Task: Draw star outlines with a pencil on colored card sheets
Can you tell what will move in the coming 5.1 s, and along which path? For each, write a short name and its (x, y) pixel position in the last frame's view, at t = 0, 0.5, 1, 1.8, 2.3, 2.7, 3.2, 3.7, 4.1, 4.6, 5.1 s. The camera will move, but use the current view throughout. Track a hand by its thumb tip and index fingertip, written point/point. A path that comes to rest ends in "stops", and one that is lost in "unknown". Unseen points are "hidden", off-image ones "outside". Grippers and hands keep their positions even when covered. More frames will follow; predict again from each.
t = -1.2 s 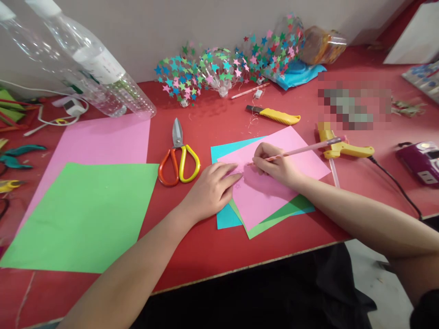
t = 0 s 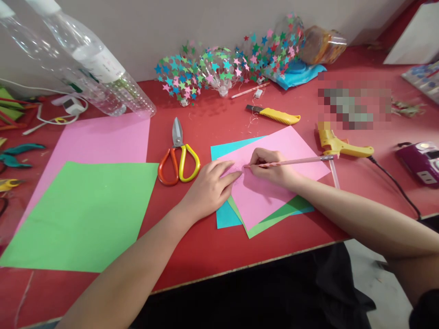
pink pencil: (289, 162) (293, 162) (298, 159) (292, 163) (290, 166) (292, 166) (295, 164) (297, 164) (296, 167) (296, 169) (285, 172)
right hand: (252, 168)/(255, 169) (253, 169)/(259, 170) (257, 171)/(260, 172) (252, 171)/(256, 172) (252, 172)/(254, 173) (252, 171)/(254, 172) (251, 168)/(259, 169) (252, 169)/(260, 169) (255, 173)/(258, 173) (253, 176)/(258, 176) (254, 157)/(246, 156)

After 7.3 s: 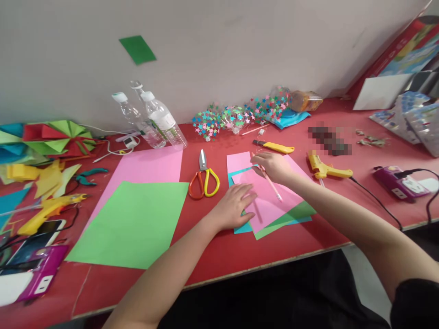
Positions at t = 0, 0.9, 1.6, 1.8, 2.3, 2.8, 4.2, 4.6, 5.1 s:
pink pencil: (269, 180) (297, 237) (304, 217) (298, 217) (285, 201) (285, 205) (282, 179) stops
large pink card sheet: (271, 191) (276, 187) (186, 170) (158, 185) (155, 190) stops
dark green card: (292, 216) (292, 216) (286, 196) (281, 199) (273, 201) stops
left hand: (254, 215)/(256, 196) (244, 192)/(241, 183) (172, 195)/(155, 185) (145, 212)/(136, 210) (237, 210)/(237, 199) (252, 208)/(255, 196) (250, 212)/(254, 201) stops
right hand: (253, 169)/(252, 166) (274, 213)/(271, 213) (282, 207)/(279, 203) (278, 201)/(273, 201) (267, 201)/(263, 185) (268, 204)/(260, 192) (258, 187)/(260, 188) stops

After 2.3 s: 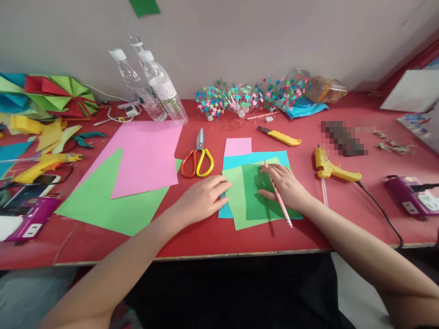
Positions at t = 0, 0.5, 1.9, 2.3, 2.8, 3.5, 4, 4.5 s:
pink pencil: (278, 195) (277, 198) (279, 170) (279, 169) (279, 171) (282, 172) (285, 168) (282, 172)
left hand: (225, 195)/(228, 184) (242, 196)/(247, 185) (239, 200)/(246, 189) stops
right hand: (259, 191)/(258, 174) (260, 195)/(253, 181) (253, 175)/(254, 177) stops

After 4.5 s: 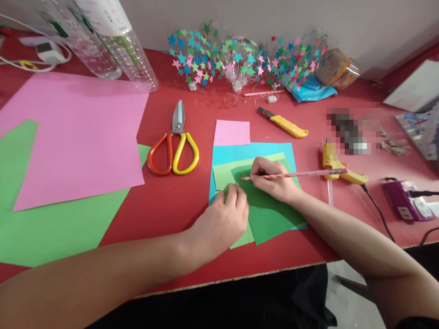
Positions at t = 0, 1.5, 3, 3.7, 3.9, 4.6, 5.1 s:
pink pencil: (294, 175) (299, 177) (307, 178) (298, 180) (298, 180) (301, 183) (309, 180)
right hand: (255, 177)/(259, 181) (258, 174)/(262, 177) (259, 178)/(261, 177) (254, 184)/(261, 187) (254, 183)/(260, 186) (256, 178)/(263, 182) (260, 182)/(267, 185)

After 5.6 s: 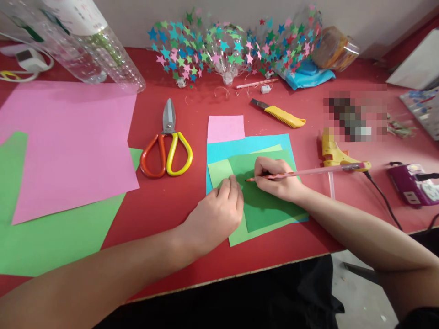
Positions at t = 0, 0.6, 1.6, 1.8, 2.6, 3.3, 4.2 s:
pink pencil: (306, 172) (294, 184) (306, 182) (304, 185) (303, 182) (303, 182) (299, 179)
left hand: (229, 198)/(238, 185) (230, 198)/(239, 184) (229, 199)/(239, 185) (230, 198)/(239, 185) (229, 198)/(238, 185) (229, 195)/(237, 181) (215, 192)/(234, 185)
right hand: (256, 178)/(264, 182) (249, 180)/(253, 182) (260, 176)/(265, 179) (258, 179)/(263, 183) (252, 178)/(259, 183) stops

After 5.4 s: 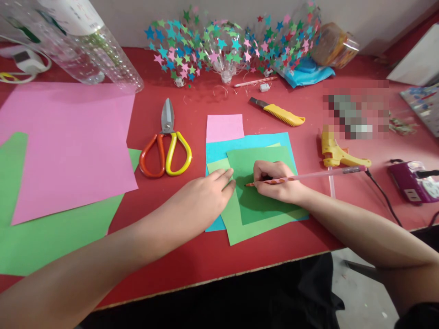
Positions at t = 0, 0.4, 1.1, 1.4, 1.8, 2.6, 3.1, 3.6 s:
pink pencil: (305, 176) (304, 177) (294, 186) (300, 185) (305, 181) (303, 189) (302, 181) (303, 183)
dark green card: (264, 185) (264, 185) (264, 185) (264, 185) (264, 185) (264, 185) (264, 185) (259, 175)
left hand: (215, 192)/(232, 184) (215, 191)/(232, 184) (220, 187)/(232, 182) (219, 187)/(231, 183) (219, 187)/(231, 182) (220, 188)/(232, 183) (220, 188)/(234, 182) (216, 186)/(231, 174)
right hand: (259, 184)/(263, 186) (259, 184)/(263, 186) (250, 185)/(255, 188) (255, 182)/(260, 186) (258, 180)/(263, 182) (254, 189)/(259, 190) (254, 184)/(259, 186) (253, 177)/(255, 176)

